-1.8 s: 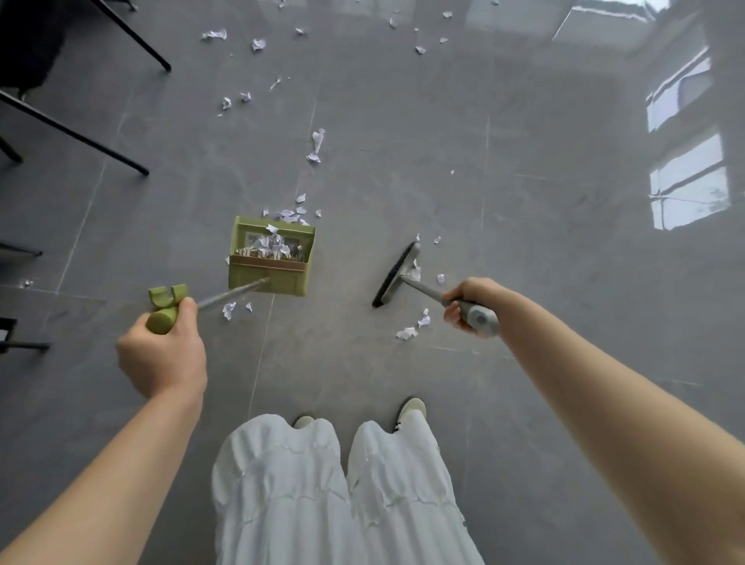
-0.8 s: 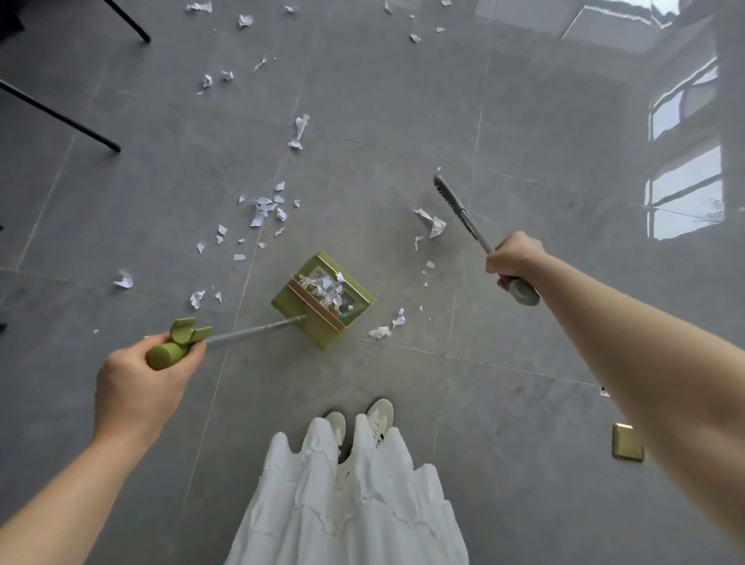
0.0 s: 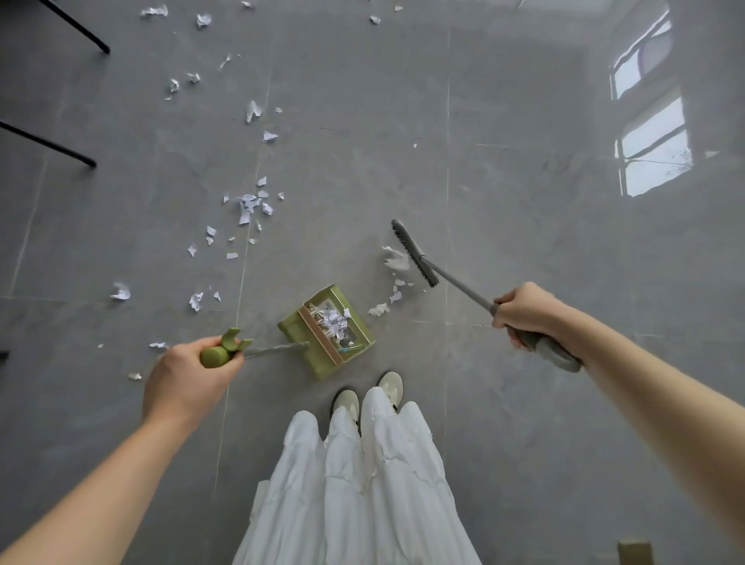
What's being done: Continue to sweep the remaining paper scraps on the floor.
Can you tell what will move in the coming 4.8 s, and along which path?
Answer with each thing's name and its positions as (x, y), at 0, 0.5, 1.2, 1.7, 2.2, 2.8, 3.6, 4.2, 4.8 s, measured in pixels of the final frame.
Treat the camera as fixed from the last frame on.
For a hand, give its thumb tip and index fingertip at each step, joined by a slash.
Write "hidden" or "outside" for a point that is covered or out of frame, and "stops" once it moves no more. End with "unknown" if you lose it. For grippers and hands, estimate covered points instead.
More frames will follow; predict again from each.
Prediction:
green long-handled dustpan: (322, 334) (338, 321) (355, 311) (360, 323) (372, 325) (361, 293) (259, 126) (221, 26) outside
gray broom with black bristles: (454, 282) (462, 304) (439, 324) (423, 334) (447, 342) (438, 329) (359, 250) (300, 132) (259, 86)
left hand: (244, 349)/(233, 344) (280, 329)/(273, 334) (305, 305)/(298, 316) (305, 320)/(297, 335) (320, 324)/(309, 348) (304, 289)/(297, 313) (186, 141)/(190, 170) (145, 42)/(153, 70) outside/(111, 16)
right hand: (503, 324)/(496, 320) (495, 348)/(487, 353) (493, 382)/(478, 388) (455, 389)/(449, 393) (488, 399)/(480, 400) (482, 382)/(472, 384) (402, 274)/(399, 281) (333, 151)/(337, 146) (295, 100)/(300, 104)

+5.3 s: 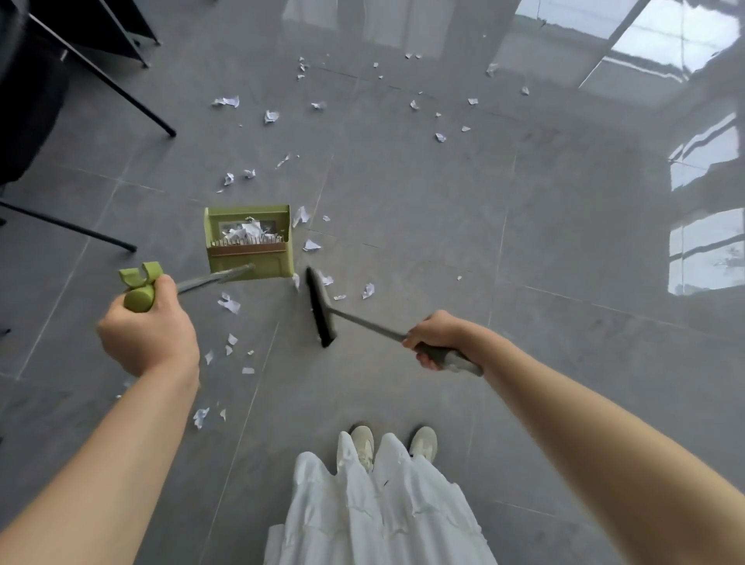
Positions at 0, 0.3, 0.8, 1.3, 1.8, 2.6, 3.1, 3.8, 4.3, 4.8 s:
green long-handled dustpan: (249, 248) (294, 235) (393, 190) (430, 165) (407, 116) (414, 49) (486, 18) outside outside outside
gray broom with black bristles: (365, 324) (444, 284) (487, 296) (542, 241) (540, 170) (477, 156) (597, 76) (618, 90) (623, 43) (625, 16)
left hand: (162, 276)/(165, 294) (211, 260)/(212, 278) (319, 214)/(316, 233) (367, 180)/(358, 203) (345, 114)/(338, 137) (356, 39)/(350, 64) (445, 1)/(431, 29) outside outside outside
right hand: (408, 347)/(416, 343) (473, 313)/(479, 308) (548, 313)/(545, 320) (599, 254)/(599, 255) (584, 189)/(578, 198) (518, 171)/(521, 172) (643, 87)/(640, 95) (680, 92)/(673, 100) (660, 58)/(650, 72) (627, 37)/(627, 28)

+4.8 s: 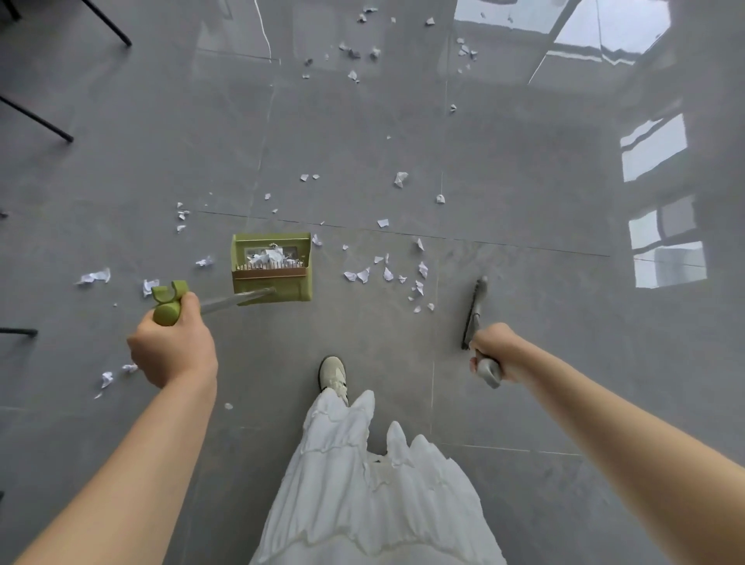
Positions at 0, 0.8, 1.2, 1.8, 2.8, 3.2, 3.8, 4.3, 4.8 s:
green long-handled dustpan: (271, 273) (218, 178) (195, 142) (238, 114) (241, 30) (209, 3) outside outside outside
gray broom with black bristles: (477, 320) (376, 221) (307, 236) (371, 190) (330, 125) (305, 73) (400, 30) (446, 62) (506, 48)
left hand: (184, 296)/(185, 317) (132, 188)/(138, 209) (107, 156)/(114, 179) (162, 122)/(167, 146) (176, 44)/(184, 66) (138, 5)/(146, 30) outside/(200, 23) outside outside
right hand: (483, 349)/(478, 347) (394, 244)/(397, 236) (346, 261)/(348, 264) (423, 197)/(424, 203) (368, 130)/(371, 138) (344, 79)/(346, 73) (425, 47)/(428, 39) (511, 61)/(510, 61) (548, 54)/(545, 61)

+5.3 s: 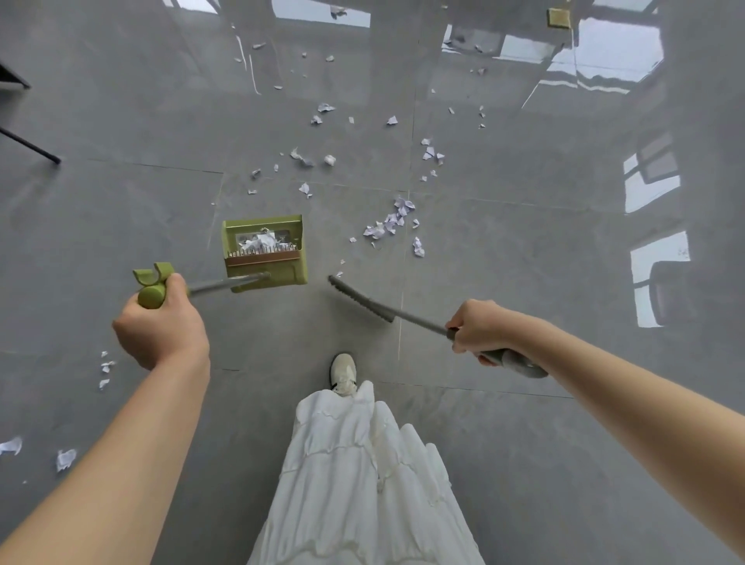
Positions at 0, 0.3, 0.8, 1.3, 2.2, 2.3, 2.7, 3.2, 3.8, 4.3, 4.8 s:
green long-handled dustpan: (265, 257) (273, 207) (297, 155) (361, 109) (413, 122) (413, 121) (404, 117) (375, 120) (352, 127) (347, 130) (351, 97)
gray broom with black bristles: (410, 318) (388, 292) (414, 195) (481, 113) (487, 121) (474, 123) (462, 106) (432, 81) (408, 119) (413, 101) (447, 113)
left hand: (172, 279)/(176, 295) (187, 221)/(191, 243) (225, 161)/(225, 186) (288, 110)/(280, 128) (371, 116)/(360, 126) (373, 114)/(362, 124) (361, 121)/(354, 134) (331, 127)/(325, 139) (310, 144)/(306, 159) (310, 143)/(307, 157) (313, 109)/(315, 120)
right hand: (464, 344)/(459, 346) (437, 309)/(437, 310) (458, 208)/(461, 210) (523, 127)/(524, 133) (515, 145)/(514, 153) (505, 147)/(505, 155) (505, 123)/(502, 132) (469, 104)/(465, 108) (452, 136)/(448, 145) (465, 113)/(461, 128) (475, 120)/(475, 117)

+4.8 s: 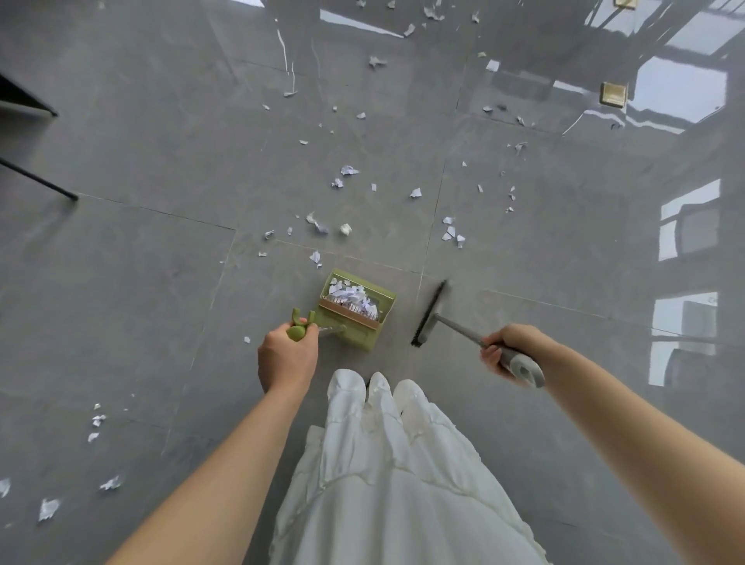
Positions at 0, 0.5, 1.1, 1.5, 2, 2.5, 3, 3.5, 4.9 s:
green long-handled dustpan: (352, 313) (399, 232) (435, 123) (429, 47) (433, 5) (495, 10) (559, 11) outside outside
gray broom with black bristles: (456, 328) (520, 285) (511, 180) (510, 105) (477, 100) (553, 112) (617, 99) (662, 80) outside
left hand: (308, 323)/(307, 346) (355, 239)/(356, 258) (384, 130)/(387, 144) (383, 63)/(385, 74) (392, 13)/(393, 29) (455, 19)/(461, 34) (519, 16)/(524, 31) outside/(559, 6) outside
right hand: (485, 347)/(485, 344) (534, 292)/(538, 285) (518, 166)/(528, 151) (514, 117)/(524, 106) (500, 129)/(496, 127) (597, 129)/(591, 126) (687, 108)/(661, 119) (727, 93)/(708, 109) outside/(679, 8)

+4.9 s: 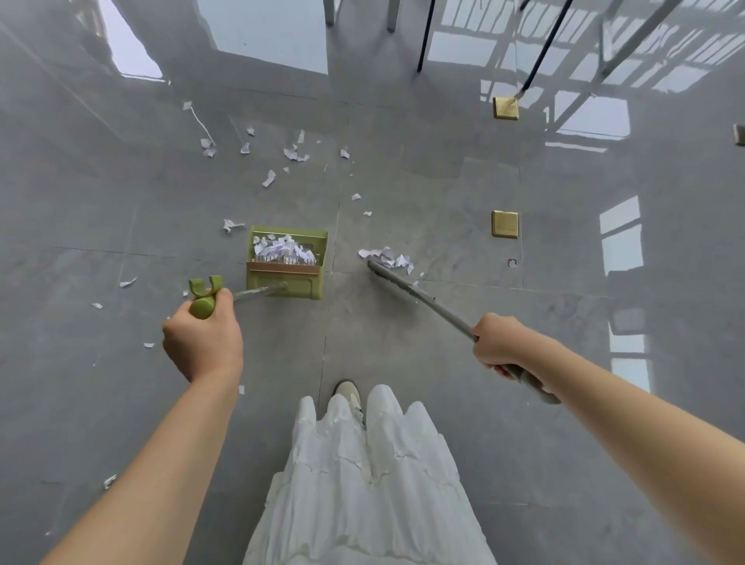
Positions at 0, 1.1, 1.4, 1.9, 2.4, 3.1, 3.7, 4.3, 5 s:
green long-handled dustpan: (286, 268) (258, 244) (248, 233) (287, 175) (303, 122) (238, 63) (231, 54) (286, 84) (297, 99)
gray broom with black bristles: (438, 309) (383, 275) (396, 242) (438, 209) (409, 168) (357, 81) (350, 51) (359, 12) (345, 49)
left hand: (218, 290)/(217, 316) (186, 273)/(181, 303) (186, 256)/(186, 283) (220, 201)/(226, 226) (239, 156)/(249, 175) (179, 87)/(187, 106) (182, 89)/(191, 99) (251, 134)/(258, 139) (270, 134)/(277, 146)
right hand: (498, 358)/(489, 355) (389, 272)/(386, 263) (406, 254)/(411, 248) (440, 223)/(437, 213) (409, 171)/(408, 160) (379, 97)/(380, 86) (374, 66)/(372, 57) (382, 25)/(383, 22) (389, 50)/(388, 61)

